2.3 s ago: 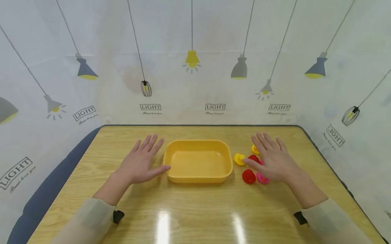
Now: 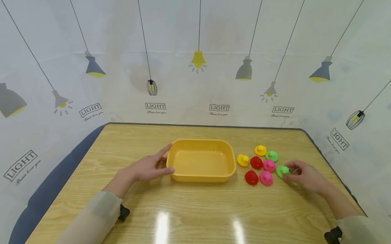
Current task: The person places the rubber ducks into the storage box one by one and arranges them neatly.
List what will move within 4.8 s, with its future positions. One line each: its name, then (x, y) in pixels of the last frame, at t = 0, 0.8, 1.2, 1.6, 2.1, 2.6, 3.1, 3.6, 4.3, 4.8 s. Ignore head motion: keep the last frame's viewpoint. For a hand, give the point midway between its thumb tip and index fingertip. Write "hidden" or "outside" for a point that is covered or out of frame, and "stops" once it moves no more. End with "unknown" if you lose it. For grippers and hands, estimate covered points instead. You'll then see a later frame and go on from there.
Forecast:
green rubber duck: (282, 171) (235, 149) (210, 148) (195, 151) (186, 155) (184, 157) stops
right hand: (279, 169) (235, 150) (211, 149) (197, 151) (188, 154) (186, 155) (185, 154) (184, 153) (183, 153) (188, 149)

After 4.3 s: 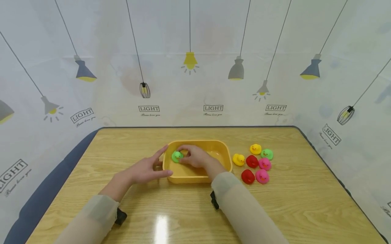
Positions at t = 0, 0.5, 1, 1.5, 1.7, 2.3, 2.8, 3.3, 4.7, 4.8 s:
green rubber duck: (268, 155) (268, 155) (268, 155) (268, 155) (268, 155) (268, 155) (267, 154) (269, 153) (257, 144) (252, 144)
right hand: (179, 155) (183, 151) (210, 145) (249, 153) (258, 156) (270, 154) (263, 149) (267, 148) (255, 145) (250, 145)

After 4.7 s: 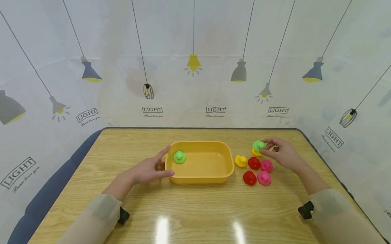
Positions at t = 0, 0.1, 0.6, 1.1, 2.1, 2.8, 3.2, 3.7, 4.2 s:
green rubber duck: (259, 146) (254, 146) (229, 147) (209, 151) (193, 157) stops
right hand: (257, 146) (252, 146) (229, 148) (211, 151) (194, 156) stops

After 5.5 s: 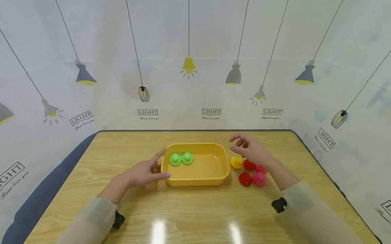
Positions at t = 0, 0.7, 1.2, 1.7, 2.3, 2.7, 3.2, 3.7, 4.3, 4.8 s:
pink rubber duck: (260, 169) (260, 169) (262, 166) (264, 165) (265, 163) (258, 151) (231, 148) (209, 149) (199, 152) (198, 157)
right hand: (229, 145) (262, 161) (259, 163) (262, 163) (262, 161) (255, 151) (231, 148) (209, 149) (199, 151) (199, 155)

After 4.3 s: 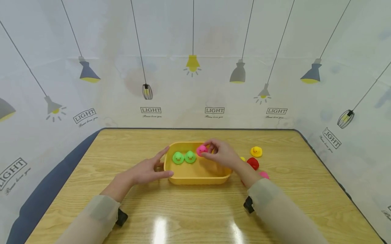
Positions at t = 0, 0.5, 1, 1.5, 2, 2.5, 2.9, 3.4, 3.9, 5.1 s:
right hand: (203, 150) (202, 154) (202, 157) (203, 156) (202, 156) (202, 151) (218, 142) (261, 152) (264, 166) (262, 176)

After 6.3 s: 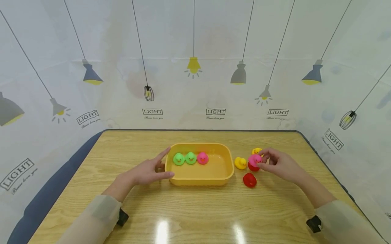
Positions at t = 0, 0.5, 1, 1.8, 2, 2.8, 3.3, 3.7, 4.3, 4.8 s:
pink rubber duck: (255, 161) (236, 150) (219, 150) (216, 157) (216, 158) stops
right hand: (255, 159) (236, 151) (219, 150) (215, 155) stops

